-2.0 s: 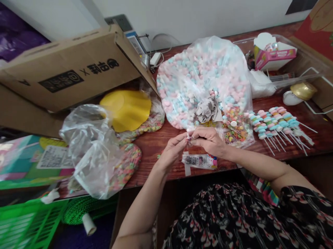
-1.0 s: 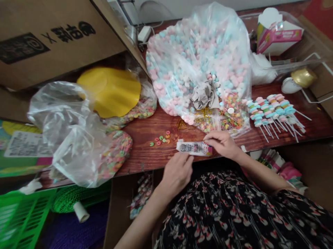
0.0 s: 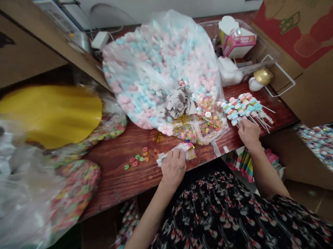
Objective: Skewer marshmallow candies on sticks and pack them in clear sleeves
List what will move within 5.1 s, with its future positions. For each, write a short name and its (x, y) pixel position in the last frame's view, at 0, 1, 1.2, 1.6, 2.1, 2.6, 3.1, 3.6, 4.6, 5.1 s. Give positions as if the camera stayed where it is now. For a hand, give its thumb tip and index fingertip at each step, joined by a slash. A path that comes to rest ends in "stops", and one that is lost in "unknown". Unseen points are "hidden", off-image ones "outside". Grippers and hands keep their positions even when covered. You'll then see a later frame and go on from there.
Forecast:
marshmallow skewer with white tip: (233, 116) (180, 137) (181, 137) (181, 137) (181, 139) (180, 138) (180, 140) (193, 151) (192, 149) (190, 149)
left hand: (179, 157)/(181, 155) (176, 157)/(178, 157) (180, 159)/(185, 154) (182, 156)/(184, 155) (182, 158)/(184, 155) (176, 156)/(176, 160) (173, 156)/(175, 157) (172, 155)/(174, 156) (177, 158)/(178, 159) (174, 156)/(179, 148)
right hand: (240, 123)/(239, 124) (193, 150)/(194, 155) (195, 150)/(195, 156) (195, 151)/(194, 156) (194, 152)/(192, 157) (194, 152)/(193, 157) (195, 152)/(193, 157) (214, 151)/(209, 154) (215, 146)/(208, 145) (213, 145)/(204, 145)

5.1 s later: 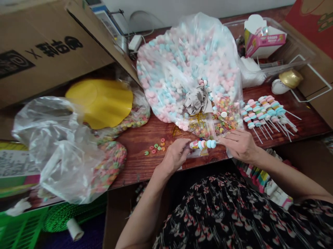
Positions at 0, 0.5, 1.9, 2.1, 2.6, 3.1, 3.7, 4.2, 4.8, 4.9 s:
marshmallow skewer with white tip: (203, 145) (206, 148) (210, 151) (209, 151) (199, 160) (194, 162) (186, 151) (192, 156) (187, 171) (188, 174)
clear printed candy sleeve: (194, 145) (201, 152) (206, 156) (205, 154) (198, 163) (193, 165) (186, 152) (192, 157) (186, 172) (187, 175)
left hand: (188, 149)/(193, 142) (212, 165)/(205, 158) (215, 173)/(205, 163) (217, 171)/(206, 161) (215, 169)/(205, 162) (211, 160)/(205, 160) (188, 140)/(190, 142) (193, 148)/(197, 149) (199, 159)/(195, 165) (199, 164)/(196, 170)
right hand: (227, 143)/(218, 143) (222, 139)/(218, 140) (224, 138)/(226, 141) (221, 143)/(224, 145) (208, 151)/(211, 153) (201, 154)/(200, 155) (199, 131)/(195, 128) (194, 144)/(196, 147) (201, 158)/(193, 157) (202, 160)/(199, 158)

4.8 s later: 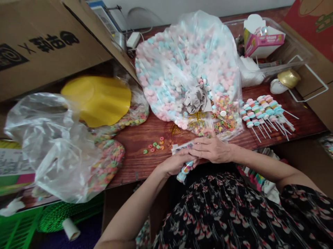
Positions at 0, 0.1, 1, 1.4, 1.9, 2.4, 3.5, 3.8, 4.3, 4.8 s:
marshmallow skewer with white tip: (187, 169) (187, 172) (171, 168) (164, 167) (170, 149) (181, 146) (194, 147) (194, 148) (197, 148) (193, 173)
clear printed candy sleeve: (186, 170) (186, 173) (171, 170) (165, 168) (170, 150) (181, 148) (193, 148) (193, 150) (197, 148) (192, 173)
gold twist tie: hidden hidden hidden hidden (178, 131) (190, 133) (194, 137) (192, 137) (200, 140) (207, 162)
left hand: (199, 158)/(195, 163) (199, 163)/(196, 169) (186, 159)/(189, 164) (166, 157)/(168, 156) (173, 139)/(173, 136) (184, 135)/(184, 133) (196, 139)/(198, 139) (196, 142)/(197, 144) (201, 144)/(202, 147) (207, 174)/(205, 174)
right hand: (201, 157)/(193, 156) (202, 158)/(198, 157) (189, 149)/(191, 153) (187, 133)/(187, 135) (183, 136)/(181, 138) (201, 136)/(193, 136) (201, 139)/(193, 139) (201, 139)/(193, 140) (201, 143)/(204, 145) (212, 172)/(210, 171)

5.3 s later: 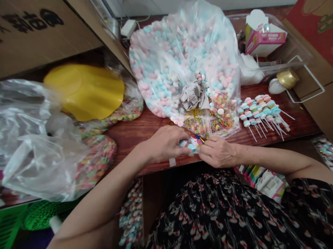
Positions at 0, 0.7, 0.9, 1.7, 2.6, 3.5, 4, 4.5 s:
marshmallow skewer with white tip: (187, 145) (200, 155) (192, 170) (131, 213) hidden hidden hidden hidden
clear printed candy sleeve: (187, 145) (201, 157) (192, 173) (131, 215) hidden hidden hidden hidden
gold twist tie: (201, 141) (188, 142) (184, 142) (138, 201) hidden hidden hidden hidden
marshmallow skewer with pink tip: hidden hidden hidden hidden hidden (230, 117) (207, 138) (208, 143)
left hand: (194, 152)/(190, 150) (190, 145)/(189, 127) (173, 145)/(180, 128) (128, 216)/(134, 210) (186, 149)/(190, 144) (186, 147)/(187, 148) stops
right hand: (201, 153)/(204, 154) (191, 143)/(191, 142) (190, 151)/(186, 147) (182, 177)/(181, 178) (259, 120)/(260, 120) (244, 131)/(243, 129) (228, 143)/(226, 143) (230, 146)/(225, 146)

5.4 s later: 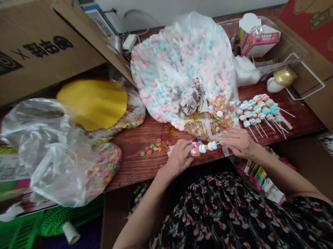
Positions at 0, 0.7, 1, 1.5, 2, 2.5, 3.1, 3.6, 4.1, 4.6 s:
marshmallow skewer with pink tip: (203, 148) (200, 147) (199, 146) (198, 148) (199, 150) (200, 152) (195, 149) (195, 152) (193, 161) (194, 154)
clear printed candy sleeve: (193, 151) (192, 151) (191, 148) (193, 151) (194, 152) (197, 154) (191, 151) (193, 154) (192, 163) (193, 155)
left hand: (196, 155)/(197, 148) (202, 158)/(199, 153) (201, 156)/(197, 151) (198, 160)/(198, 149) (203, 164)/(201, 154) (209, 165)/(208, 155) (195, 159)/(198, 149) (202, 162)/(203, 152) (198, 174)/(192, 172) (202, 161)/(200, 157)
right hand: (226, 143)/(220, 145) (220, 138)/(216, 141) (219, 139)/(218, 141) (221, 138)/(216, 140) (219, 138)/(216, 142) (212, 146)/(211, 149) (211, 137)/(211, 141) (207, 146)/(205, 148) (205, 146)/(207, 151) (204, 150)/(204, 152)

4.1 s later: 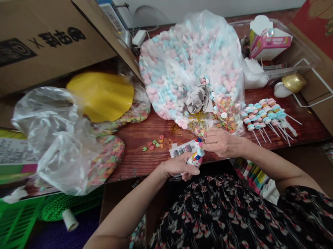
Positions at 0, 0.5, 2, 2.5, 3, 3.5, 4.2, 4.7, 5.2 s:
marshmallow skewer with pink tip: (195, 160) (196, 153) (188, 147) (192, 148) (183, 160) (178, 167) (174, 176) (164, 176) (154, 176)
clear printed candy sleeve: (194, 162) (195, 154) (188, 148) (192, 149) (182, 162) (177, 169) (173, 178) (163, 178) (154, 177)
left hand: (200, 174)/(193, 170) (204, 161)/(202, 156) (186, 143)/(187, 139) (190, 143)/(194, 142) (188, 145)/(190, 148) (187, 154)/(189, 161) (186, 163)/(186, 168) unknown
right hand: (208, 146)/(209, 151) (206, 150)/(207, 152) (193, 138)/(188, 141) (192, 139)/(189, 141) (191, 140)/(189, 143) (192, 147)/(193, 150) (192, 158)/(192, 160) (174, 147)/(175, 149) (181, 137)/(177, 136)

